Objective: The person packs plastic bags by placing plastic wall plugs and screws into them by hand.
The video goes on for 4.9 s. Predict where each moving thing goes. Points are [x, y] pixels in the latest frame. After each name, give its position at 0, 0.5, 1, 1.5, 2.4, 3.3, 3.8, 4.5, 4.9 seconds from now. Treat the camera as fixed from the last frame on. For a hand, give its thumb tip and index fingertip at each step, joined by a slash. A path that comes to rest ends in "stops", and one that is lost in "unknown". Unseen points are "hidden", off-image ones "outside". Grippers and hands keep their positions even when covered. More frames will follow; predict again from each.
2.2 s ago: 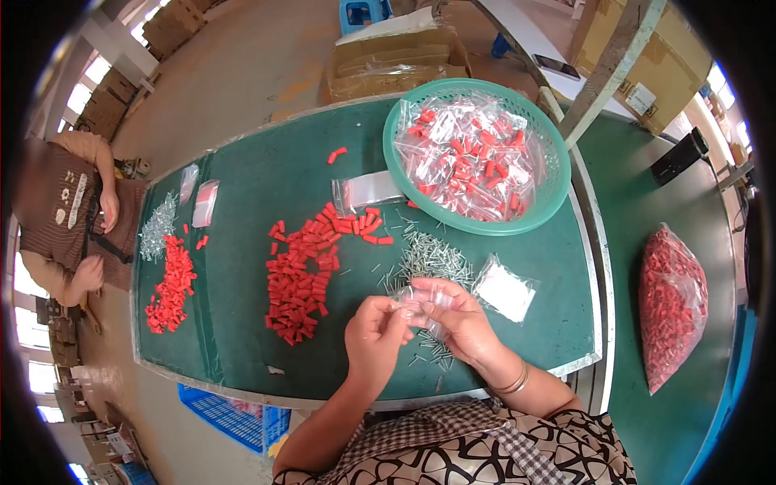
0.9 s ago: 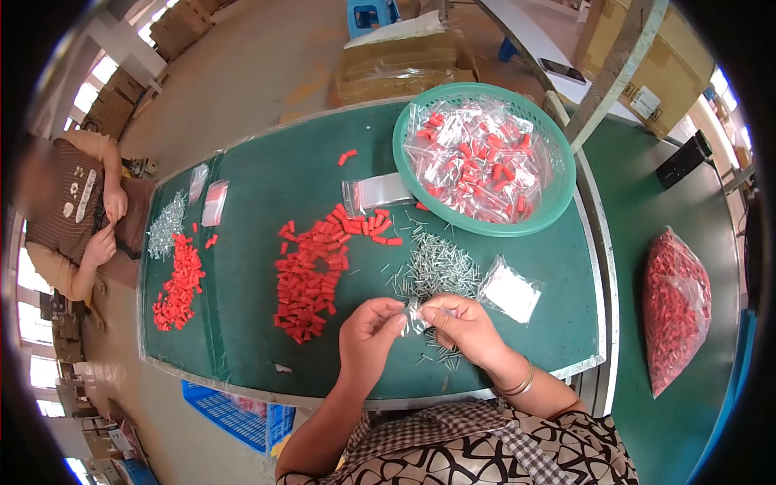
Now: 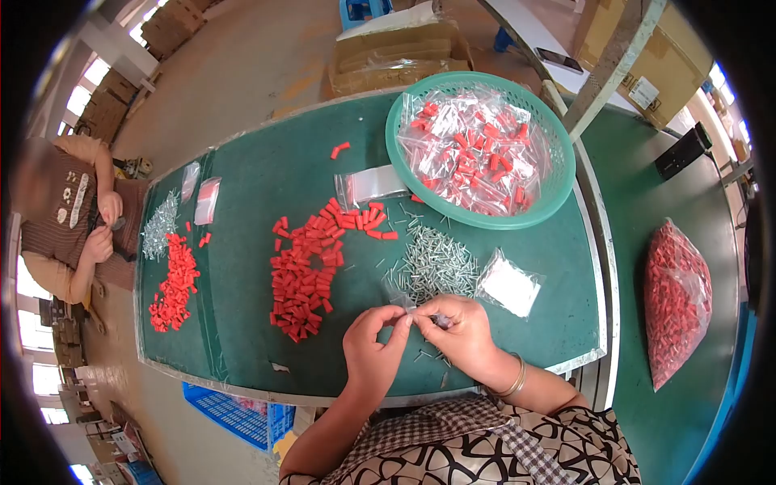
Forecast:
bunch of small clear zip bags: [443, 321] [449, 312] [442, 323] [434, 336] [464, 316] [451, 313] [435, 326] stops
small clear zip bag: [400, 299] [411, 304] [411, 303] [412, 331] [442, 313] [435, 315] [428, 328] [421, 341] [416, 336]
small silver screw: hidden hidden hidden hidden [382, 280] [401, 316] hidden hidden hidden
left hand: [405, 318]/[399, 313] [394, 314]/[390, 314] [400, 312]/[395, 285] [399, 333]/[390, 285] [375, 283]/[370, 279] [389, 326]/[398, 309] [411, 334]/[415, 321] [393, 347]/[399, 339] [328, 259]/[325, 245]
right hand: [418, 319]/[418, 315] [423, 313]/[433, 315] [422, 316]/[430, 315] [406, 353]/[399, 314] [426, 342]/[428, 294] [414, 341]/[414, 301] [407, 342]/[402, 300] [422, 364]/[399, 330] [417, 361]/[398, 325]

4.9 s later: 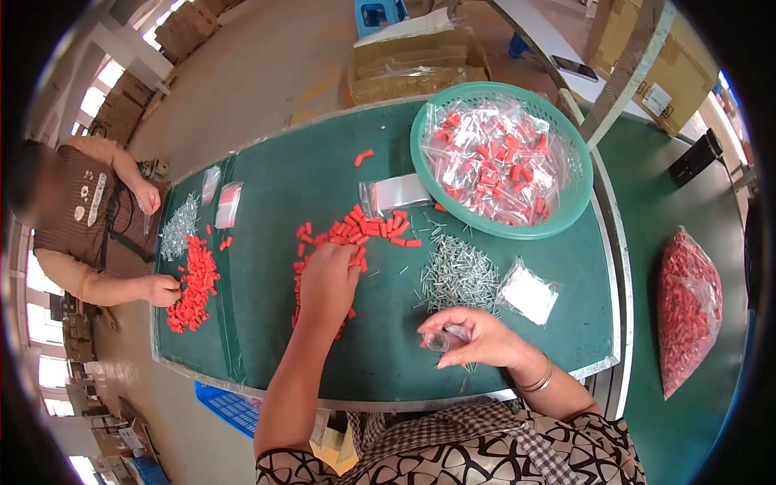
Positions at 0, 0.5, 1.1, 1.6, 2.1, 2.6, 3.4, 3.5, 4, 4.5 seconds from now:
small clear zip bag: [439, 342] [438, 338] [439, 334] [440, 334] [442, 332] [439, 331] [435, 328] stops
left hand: [352, 265]/[350, 251] [352, 262]/[351, 254] [386, 309]/[386, 295] [351, 272]/[351, 262] [419, 330]/[433, 317] [421, 336]/[427, 327] [425, 332]/[425, 324] [426, 331]/[426, 323] [424, 329]/[424, 325] [419, 330]/[417, 327]
right hand: [438, 367]/[421, 331] [437, 365]/[421, 328] [432, 362]/[423, 320] [432, 359]/[425, 317] [432, 355]/[428, 316] [430, 351]/[426, 316] [441, 330]/[440, 323] stops

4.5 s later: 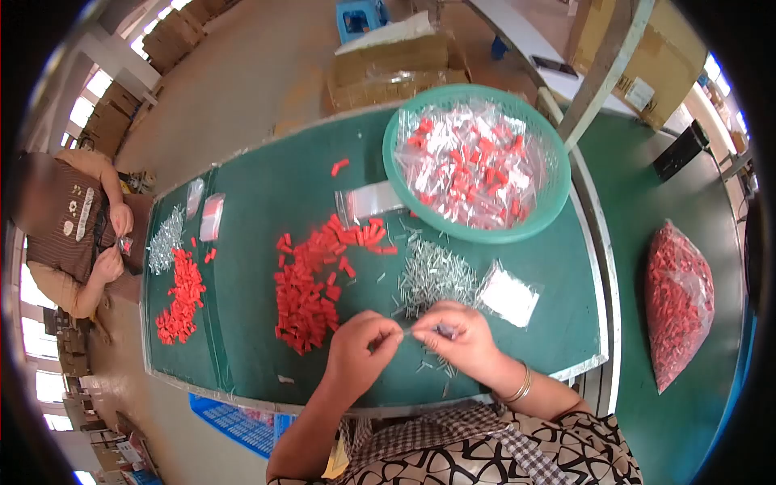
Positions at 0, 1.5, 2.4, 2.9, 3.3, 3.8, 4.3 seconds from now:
bunch of small clear zip bags: [446, 330] [417, 333] [419, 328] [418, 327] [414, 338] [419, 329] [415, 335]
small clear zip bag: hidden hidden [376, 325] [379, 334] [382, 339] stops
left hand: [396, 337]/[394, 334] [386, 330]/[381, 329] [359, 324]/[355, 318] [378, 337]/[376, 326] [375, 334]/[378, 331] [372, 333]/[371, 327] [376, 333]/[376, 331]
right hand: [418, 336]/[419, 333] [408, 318]/[391, 293] [390, 335]/[388, 327] [391, 332]/[387, 329] [382, 344]/[396, 344] [390, 333]/[387, 336] [390, 340]/[389, 336]

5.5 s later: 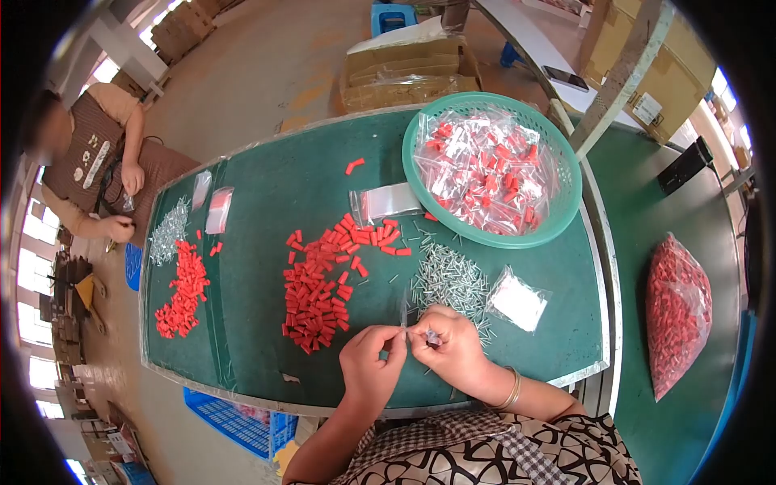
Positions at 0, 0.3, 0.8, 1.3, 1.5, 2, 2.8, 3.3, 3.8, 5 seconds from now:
bunch of small clear zip bags: [433, 338] [432, 338] [429, 343] [428, 345] [428, 353] [435, 352] [462, 342] [461, 343] [463, 336] [457, 334]
small clear zip bag: [404, 315] [401, 312] [413, 326] [406, 323] [397, 330] [408, 340] [439, 337] [438, 341] [439, 333] [434, 331]
left hand: [399, 335]/[399, 331] [399, 335]/[395, 334] [391, 334]/[390, 334] [388, 333]/[383, 298] [392, 336]/[381, 291] [406, 344]/[399, 297] [413, 286]/[407, 283] [381, 282]/[380, 279] [391, 286]/[389, 275] [354, 270]/[356, 264]
right hand: [412, 336]/[415, 333] [411, 335]/[413, 330] [415, 339]/[423, 338] [416, 343]/[422, 337] [409, 359]/[401, 322] [409, 361]/[408, 325] [431, 356]/[435, 325] [428, 356]/[433, 327] [431, 348]/[435, 318] [426, 348]/[431, 319]

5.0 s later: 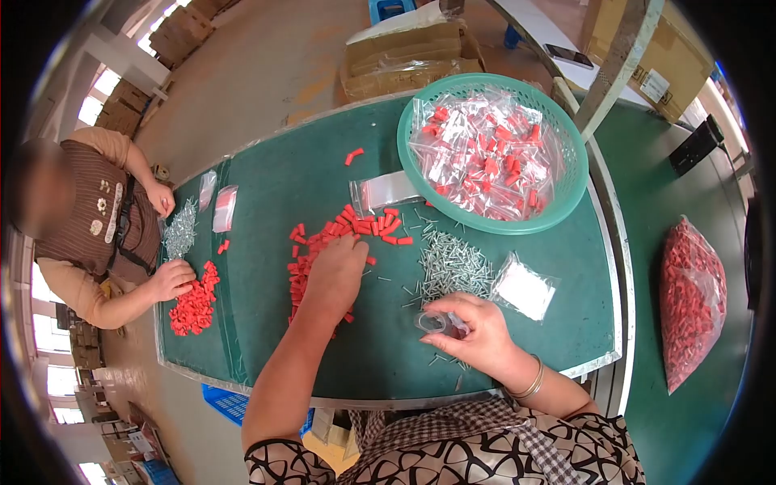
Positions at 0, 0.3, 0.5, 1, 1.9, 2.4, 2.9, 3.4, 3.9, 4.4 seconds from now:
bunch of small clear zip bags: [458, 325] [458, 324] [457, 324] [452, 326] [459, 327] [456, 326] [465, 320] [485, 314] [472, 318] [469, 317]
red plastic wall plug: [371, 261] [371, 261] [373, 260] [408, 317] hidden hidden [435, 328] hidden hidden hidden
left hand: [355, 262]/[358, 255] [363, 267]/[366, 258] [366, 263]/[372, 255] [413, 329]/[410, 305] [410, 331]/[410, 325] [410, 328]/[409, 325] [400, 323]/[397, 321] [403, 240]/[395, 226] [447, 318]/[446, 314] [447, 316]/[443, 307]
right hand: [427, 339]/[431, 310] [425, 340]/[429, 311] [425, 339]/[428, 310] [420, 344]/[423, 311] [429, 328]/[427, 322] [429, 329]/[428, 324] [443, 314]/[429, 315] [477, 287]/[461, 269] [465, 297]/[450, 268] [467, 297]/[448, 261]

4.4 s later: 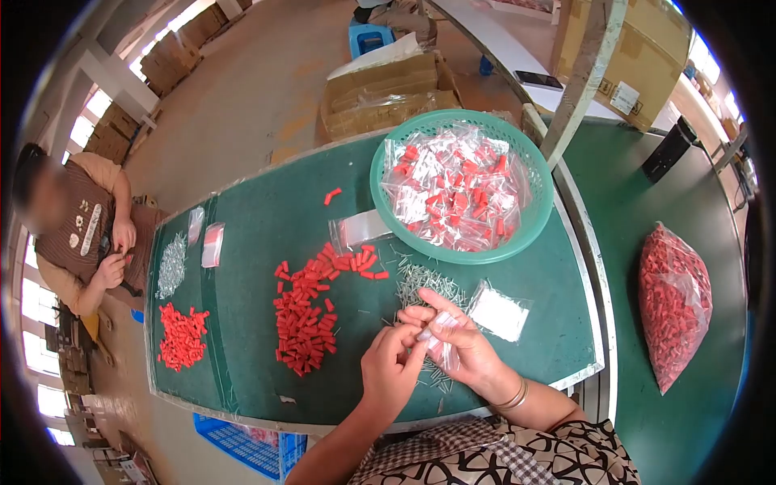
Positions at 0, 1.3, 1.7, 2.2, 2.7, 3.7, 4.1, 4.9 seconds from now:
bunch of small clear zip bags: [441, 342] [437, 347] [435, 344] [433, 353] [427, 350] [433, 348] [432, 346] [429, 356]
small clear zip bag: hidden [403, 344] [409, 347] [406, 355] [405, 358] [401, 353] [399, 360] [401, 344]
left hand: [422, 343]/[417, 334] [393, 347]/[389, 324] [394, 350]/[398, 330] [402, 359]/[402, 336] [397, 355]/[399, 342] [394, 352]/[393, 345] [390, 352]/[389, 347] [396, 353]/[391, 355]
right hand: [438, 324]/[420, 292] [411, 347]/[408, 338] [409, 350]/[408, 345] [409, 359]/[419, 359] [401, 355]/[413, 360] [405, 355]/[409, 354] stops

